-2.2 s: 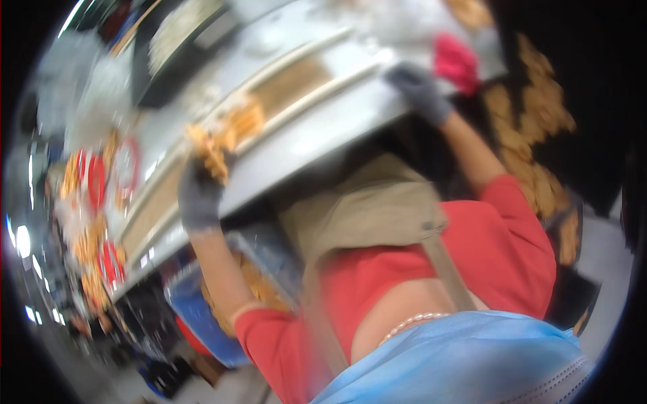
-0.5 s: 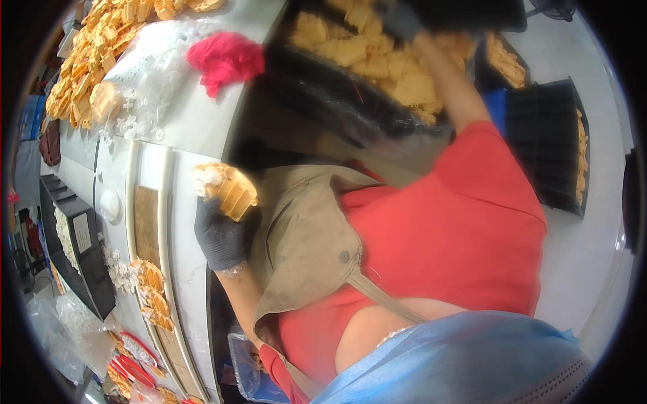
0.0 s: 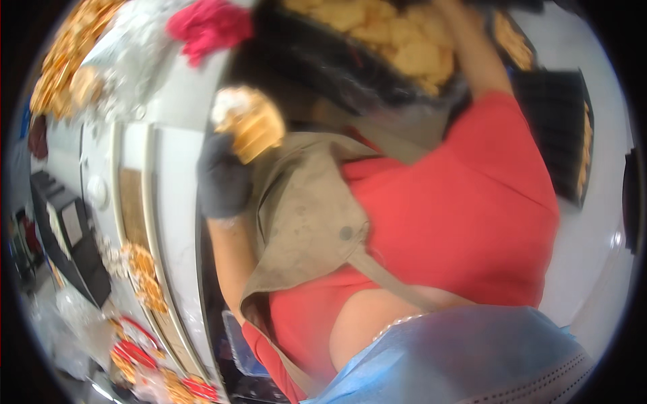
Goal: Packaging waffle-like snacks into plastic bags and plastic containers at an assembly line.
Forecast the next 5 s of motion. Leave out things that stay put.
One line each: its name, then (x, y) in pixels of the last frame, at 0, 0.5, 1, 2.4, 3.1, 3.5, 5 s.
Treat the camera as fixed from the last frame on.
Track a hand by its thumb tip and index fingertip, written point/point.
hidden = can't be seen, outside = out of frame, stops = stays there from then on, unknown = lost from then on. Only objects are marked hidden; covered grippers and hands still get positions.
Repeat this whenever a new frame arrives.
orange plastic housing with white gears: (249, 123) (247, 109) (236, 116) (190, 150) (218, 142) (308, 100) hidden
orange plastic cover shell: hidden (250, 100) (237, 108) (187, 141) (214, 137) (311, 97) hidden
left hand: (241, 125)/(245, 103) (195, 113)/(239, 81) (221, 110)/(216, 97) (198, 162)/(159, 148) (226, 165)/(202, 151) (262, 141)/(227, 105) (168, 245)/(158, 244)
right hand: outside (284, 90)/(262, 97) (280, 103)/(262, 104) (215, 135)/(173, 114) (235, 125)/(209, 107) (329, 91)/(307, 70) outside

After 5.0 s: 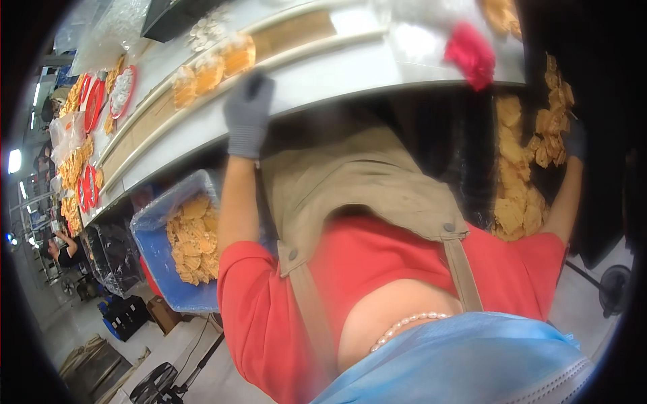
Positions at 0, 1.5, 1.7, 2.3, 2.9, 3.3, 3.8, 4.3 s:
orange plastic housing with white gears: (184, 88) (162, 88) (202, 78) (383, 79) (385, 73) (377, 75) (391, 71) (400, 70)
orange plastic cover shell: hidden (527, 122) (499, 96) (414, 79) (389, 73) (382, 73) (393, 70) (399, 67)
left hand: (274, 80)/(265, 69) (165, 99)/(160, 90) (203, 90)/(195, 76) (359, 53)/(391, 49) (342, 37)/(386, 41) (376, 56)/(382, 40) (393, 75)/(372, 45) (402, 81)/(396, 52)
right hand: (569, 130)/(572, 115) (534, 141)/(529, 132) (510, 117)/(504, 107) (435, 100)/(430, 99) (412, 93)/(408, 91) (404, 95)/(403, 92) (418, 50)/(413, 45) (431, 29)/(410, 45)

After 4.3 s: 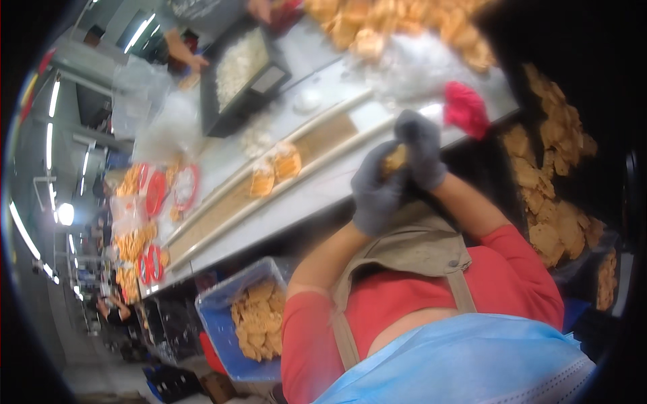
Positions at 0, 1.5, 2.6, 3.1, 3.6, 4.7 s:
orange plastic housing with white gears: (393, 162) (373, 147) (381, 161) (380, 144) (391, 151) (404, 164)
orange plastic cover shell: (395, 157) (374, 141) (383, 156) (382, 138) (392, 144) (407, 159)
left hand: (402, 166)/(391, 145) (393, 146)/(364, 124) (401, 159)/(377, 133) (378, 152)/(356, 118) (386, 160)/(369, 130) (403, 170)/(390, 143)
right hand: (403, 122)/(398, 137) (396, 110)/(381, 129) (395, 110)/(387, 135) (393, 160)/(392, 128) (406, 163)/(403, 130) (424, 177)/(425, 147)

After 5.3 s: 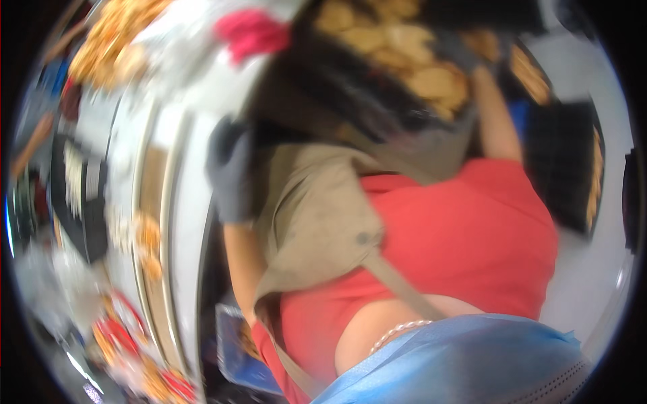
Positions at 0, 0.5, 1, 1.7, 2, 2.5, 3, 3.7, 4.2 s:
orange plastic housing with white gears: (151, 263) (151, 263) (151, 263) (151, 263) (151, 263) (151, 263) (145, 259) (170, 183) (223, 143)
black bin of white gears: (80, 197) (80, 197) (83, 206) (90, 203) (93, 214) (85, 212) (76, 209) stops
left hand: (249, 135)/(235, 119) (158, 209)/(150, 198) (109, 230)/(107, 224) (108, 215)/(107, 204) (110, 229)/(108, 219) (132, 247)/(126, 243) (146, 266)/(137, 248) (181, 200)/(172, 182) (207, 145)/(220, 122)
right hand: (425, 47)/(425, 34) (359, 8)/outside (113, 173)/(109, 176) (109, 189)/(109, 190) (108, 194)/(108, 195) (116, 189)/(112, 193) (180, 104)/(175, 101) outside outside

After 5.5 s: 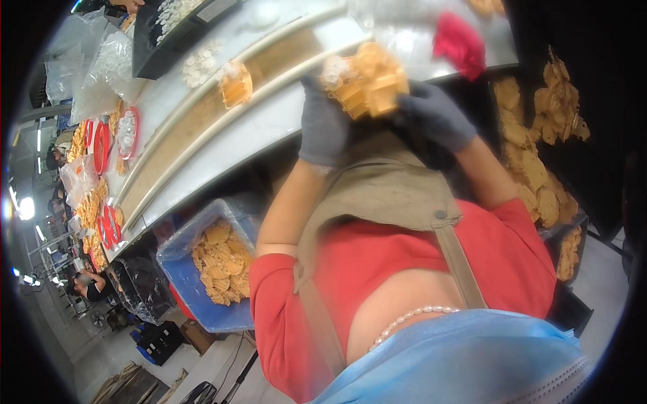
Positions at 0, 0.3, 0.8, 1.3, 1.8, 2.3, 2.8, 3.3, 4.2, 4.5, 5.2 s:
orange plastic housing with white gears: (346, 87) (349, 92) (354, 89) (357, 86) (331, 76) (354, 98) (352, 102) (342, 108) (330, 98) (367, 105) hidden
orange plastic cover shell: (380, 78) (356, 87) (359, 85) (357, 81) (334, 69) (354, 90) (353, 94) (342, 101) (329, 92) (353, 100) hidden
left hand: (301, 75)/(348, 61) (308, 79)/(346, 68) (354, 85)/(342, 65) (368, 94)/(352, 68) (324, 83)/(292, 51) (352, 106)/(342, 84) (352, 111)/(340, 88) (357, 119)/(323, 83) (342, 103)/(312, 78) (356, 117)/(328, 67) (383, 106)/(386, 81)
right hand: (401, 93)/(387, 94) (381, 100)/(377, 101) (376, 63)/(375, 61) (364, 34)/(356, 56) (357, 89)/(349, 51) (366, 107)/(359, 72) (366, 111)/(355, 75) (363, 115)/(359, 66) (344, 109)/(344, 68) (377, 124)/(363, 82) (551, 215)/(559, 205)

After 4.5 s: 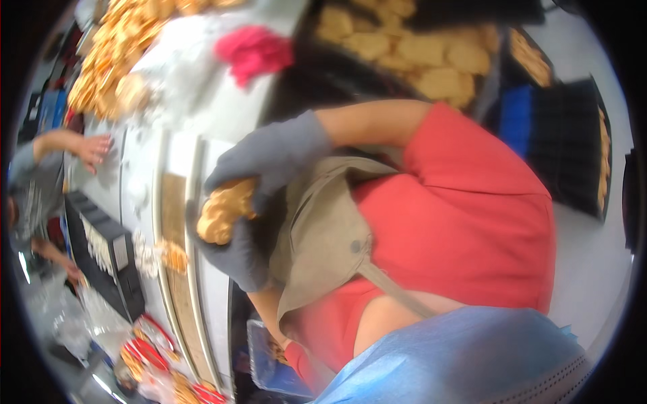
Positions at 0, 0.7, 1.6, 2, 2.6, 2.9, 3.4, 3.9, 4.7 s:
orange plastic housing with white gears: (173, 256) (173, 256) (173, 256) (172, 245) (173, 225) (214, 207) (220, 201) (222, 206) (221, 207)
orange plastic cover shell: hidden hidden hidden outside (223, 89) (196, 137) (191, 175) (215, 198) (217, 202)
left hand: (240, 213)/(191, 201) (253, 174)/(236, 153) (179, 257)/(172, 256) (171, 242)/(154, 249) (176, 245)/(171, 230) (209, 223)/(200, 195) (201, 215)/(201, 186) (193, 215)/(205, 184) (198, 218)/(199, 193)
right hand: (254, 206)/(215, 190) (484, 64)/(481, 48) outside outside (225, 39)/(207, 67) (192, 98)/(179, 119) (217, 193)/(178, 165) (253, 209)/(221, 215) (250, 206)/(208, 194)

